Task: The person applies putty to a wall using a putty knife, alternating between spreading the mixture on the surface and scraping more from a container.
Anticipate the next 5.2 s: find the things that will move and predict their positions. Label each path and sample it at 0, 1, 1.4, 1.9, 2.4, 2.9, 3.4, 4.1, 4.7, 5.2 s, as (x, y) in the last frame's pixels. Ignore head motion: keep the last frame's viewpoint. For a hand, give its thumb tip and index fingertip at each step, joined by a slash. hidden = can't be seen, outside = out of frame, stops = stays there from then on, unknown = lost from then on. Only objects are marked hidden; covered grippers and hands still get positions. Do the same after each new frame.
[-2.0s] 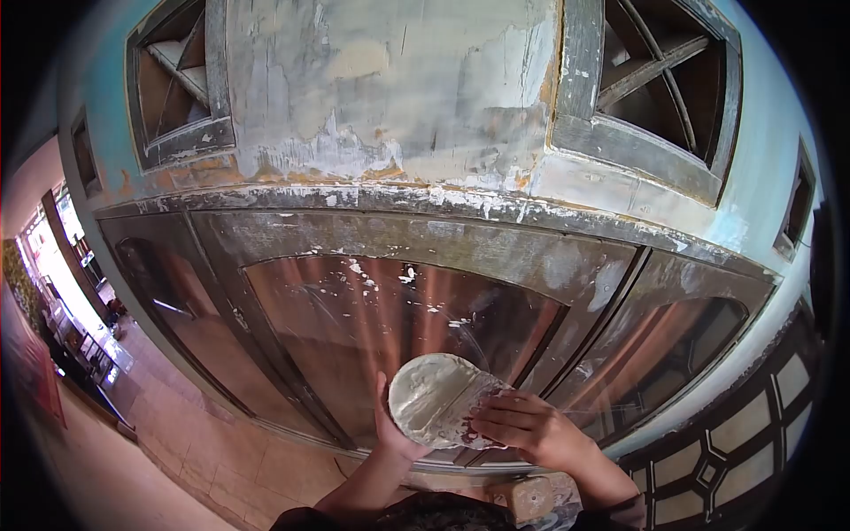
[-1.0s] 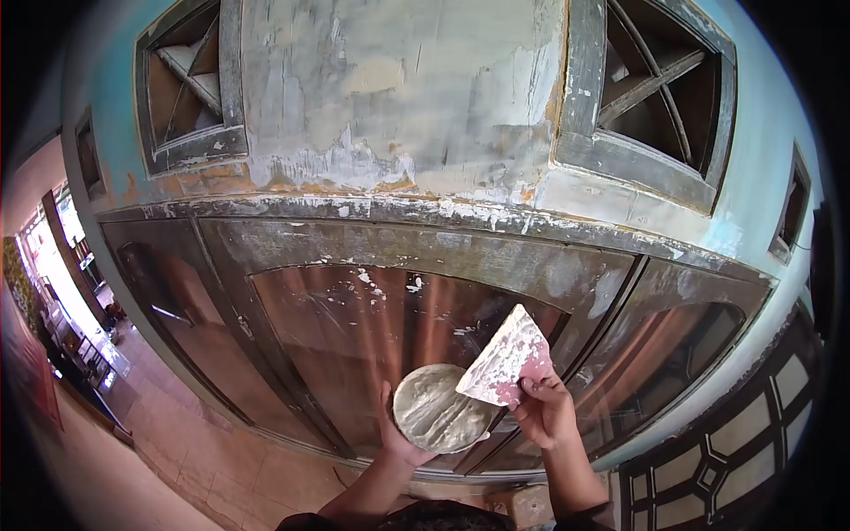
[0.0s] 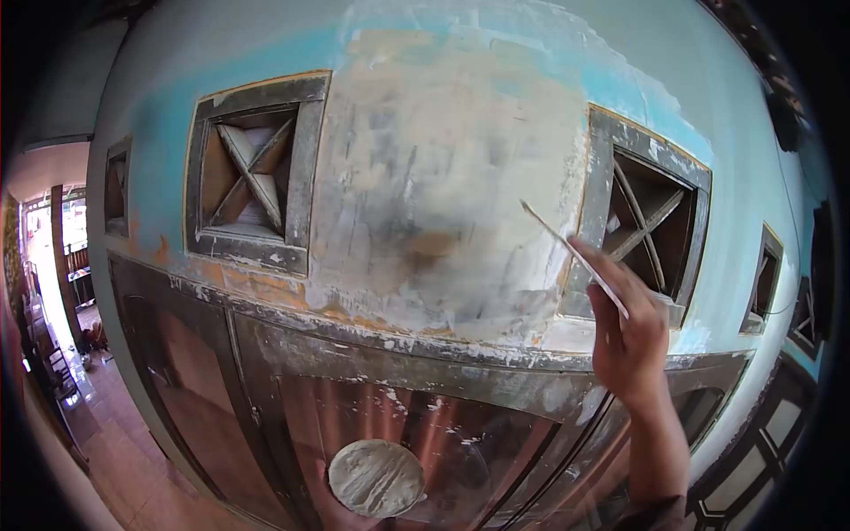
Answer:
round container of putty: (376, 478) (276, 456) (282, 448) (299, 446) hidden hidden hidden hidden (330, 471) (363, 476)
flat red putty scraper: (578, 259) (374, 38) (378, 43) (372, 63) (362, 119) (370, 109) (413, 49) (461, 54) (487, 102) (439, 415)
left hand: (319, 461)/(374, 448) (224, 430)/(258, 411) (234, 420)/(267, 404) (251, 420)/(284, 406) unknown
right hand: (598, 290)/(581, 247) (353, 54)/(358, 39) (372, 71)/(361, 56) (366, 94)/(355, 71) (364, 149)/(347, 116) (376, 138)/(348, 113) (434, 69)/(401, 40) (485, 90)/(446, 55) (523, 156)/(478, 102) (457, 451)/(442, 415)

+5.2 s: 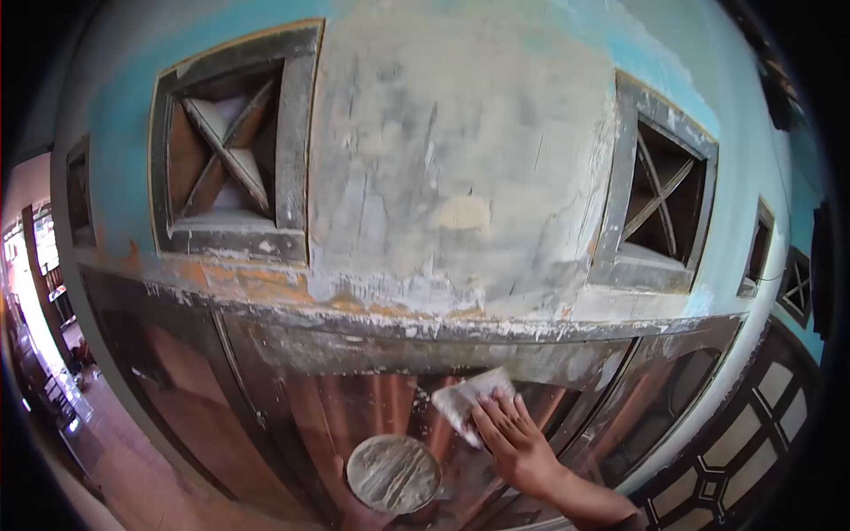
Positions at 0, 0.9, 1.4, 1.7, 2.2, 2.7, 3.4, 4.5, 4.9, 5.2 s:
round container of putty: (393, 474) (481, 479) (480, 479) (478, 477) (474, 476) (487, 479) (474, 482) (467, 481) (476, 484) (475, 482)
flat red putty scraper: (474, 402) (544, 435) (526, 458) (542, 450) (535, 464) (527, 479) (511, 485) (512, 480) (528, 442) (536, 436)
left hand: (334, 459)/(385, 443) (420, 466)/(469, 450) (421, 464)/(471, 449) (419, 465)/(467, 448) (417, 466)/(461, 448) (435, 467)/(482, 451) (422, 472)/(468, 455) (413, 473)/(461, 454) (424, 474)/(469, 456) (420, 473)/(467, 454)
right hand: (496, 437)/(479, 404) (553, 448)/(550, 439) (536, 468)/(528, 456) (547, 461)/(546, 452) (552, 478)/(542, 465) (548, 495)/(530, 486) (538, 495)/(517, 488) (538, 486)/(520, 480) (543, 451)/(538, 438) (556, 440)/(542, 422)

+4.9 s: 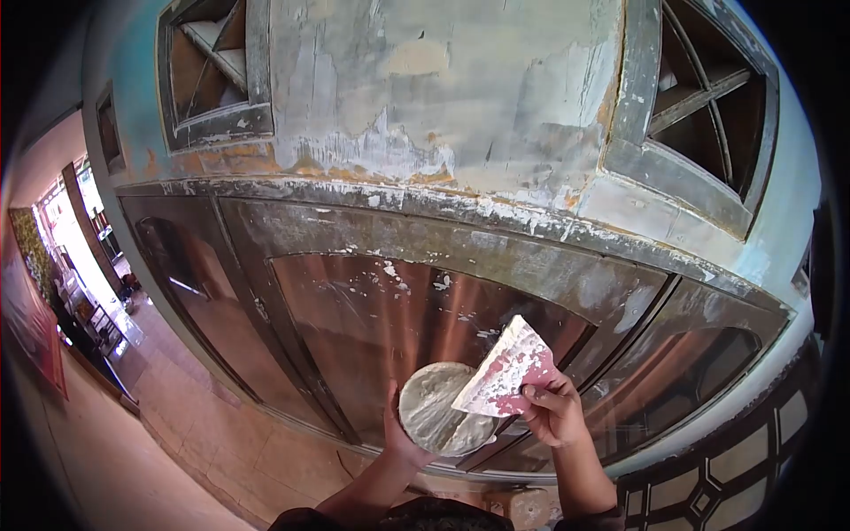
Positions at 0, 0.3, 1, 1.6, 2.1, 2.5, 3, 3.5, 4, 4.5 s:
round container of putty: (445, 409) (446, 407) (385, 378) (304, 365) (298, 359) (304, 361) (314, 363) (314, 374) (313, 382) (317, 383)
flat red putty scraper: (510, 372) (520, 367) (416, 185) outside outside (308, 54) outside (267, 52) (305, 140) (323, 97)
left hand: (391, 383)/(443, 373) (388, 380)/(445, 371) (326, 353)/(380, 342) (256, 347)/(294, 328) (251, 338)/(299, 324) (258, 337)/(305, 325) (267, 339)/(313, 325) (268, 345)/(312, 334) (265, 359)/(312, 347) (266, 359)/(320, 351)
right hand: (527, 391)/(524, 371) (542, 379)/(531, 351) (435, 265)/(419, 179) (268, 28)/outside (290, 44)/(291, 4) (284, 106)/(285, 60) (300, 53)/(295, 13) (256, 102)/(251, 50) (295, 189)/(284, 137) (309, 141)/(296, 95)

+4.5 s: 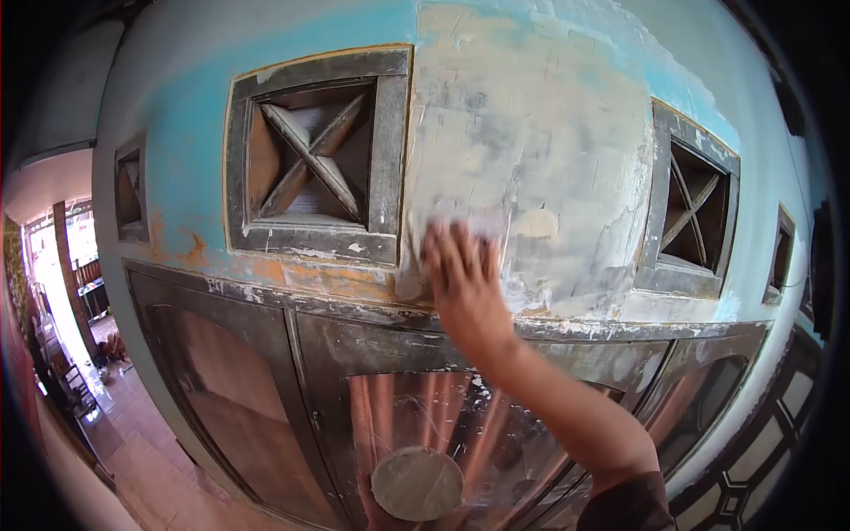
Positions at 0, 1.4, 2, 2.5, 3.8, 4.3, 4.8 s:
round container of putty: (417, 483) (408, 486) (415, 483) (422, 481) (478, 483) (519, 475) (560, 463)
flat red putty scraper: (461, 243) (447, 302) (468, 250) (503, 191) (563, 415) (604, 426) (612, 430)
left hand: (360, 469)/(413, 455) (356, 474)/(397, 461) (362, 469)/(399, 455) (368, 469)/(404, 456) (421, 468)/(470, 455) unknown
right hand: (443, 279)/(436, 237) (433, 346)/(425, 302) (448, 287)/(445, 240) (489, 249)/(487, 189) (563, 451)/(567, 419) (612, 442)/(614, 430) (619, 448)/(620, 437)

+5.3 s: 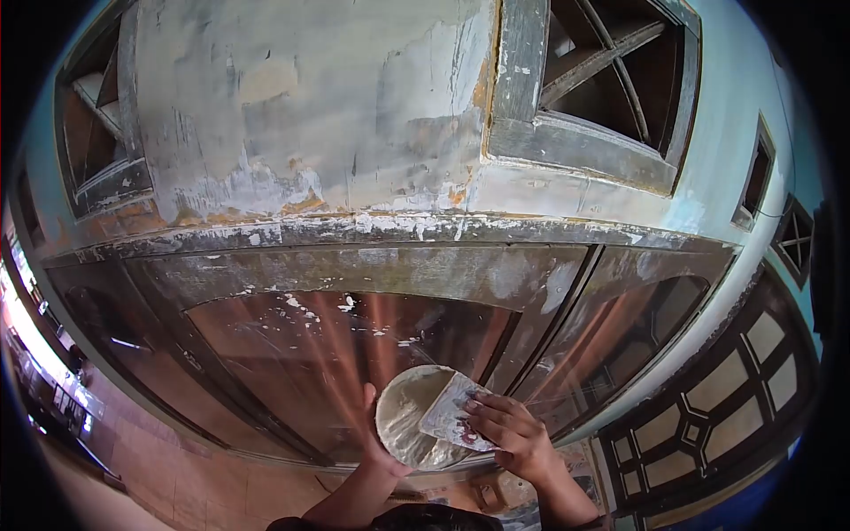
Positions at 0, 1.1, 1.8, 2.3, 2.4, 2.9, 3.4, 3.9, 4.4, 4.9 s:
round container of putty: (428, 417) (429, 426) (439, 435) (451, 454) (450, 457) (435, 431) (430, 425) (423, 424) (426, 427) (432, 432)
flat red putty scraper: (462, 414) (544, 385) (502, 416) (494, 407) (494, 410) (541, 411) (472, 441) (499, 440) (468, 440) (478, 430)
left hand: (366, 389)/(419, 379) (368, 398)/(422, 388) (380, 407)/(435, 399) (394, 421)/(452, 417) (392, 423)/(449, 420) (374, 404)/(432, 396) (373, 400)/(432, 391) (364, 400)/(417, 388) (372, 400)/(427, 390) (374, 407)/(431, 394)
right hand: (488, 439)/(474, 418) (558, 403)/(555, 381) (519, 406)/(506, 396) (511, 402)/(498, 400) (509, 406)/(497, 405) (559, 418)/(556, 414) (490, 477)/(473, 458) (514, 473)/(499, 461) (485, 475)/(468, 459) (488, 458)/(472, 446)

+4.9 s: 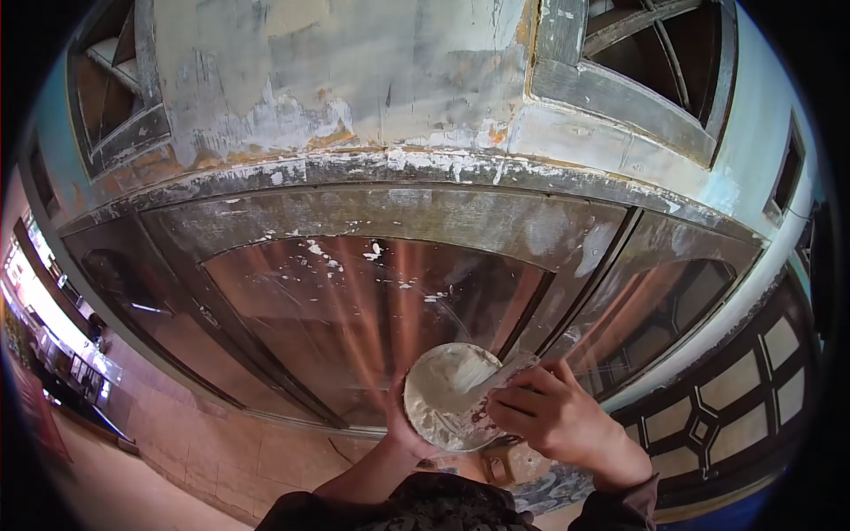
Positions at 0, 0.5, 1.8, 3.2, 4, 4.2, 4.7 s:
round container of putty: (454, 396) (445, 394) (440, 379) (432, 383) (390, 374) (389, 376) (391, 384)
flat red putty scraper: (505, 396) (468, 401) (476, 401) (481, 372) (435, 125) (433, 164) (422, 160)
left hand: (395, 365)/(456, 354) (385, 364)/(449, 354) (377, 352)/(436, 340) (364, 343)/(431, 337) (327, 348)/(385, 337) (327, 347)/(384, 336) (333, 358)/(383, 348)
right hand: (513, 427)/(497, 413) (498, 439)/(468, 417) (500, 432)/(472, 414) (487, 389)/(477, 374) (423, 191)/(407, 125) (428, 226)/(410, 162) (412, 227)/(396, 160)

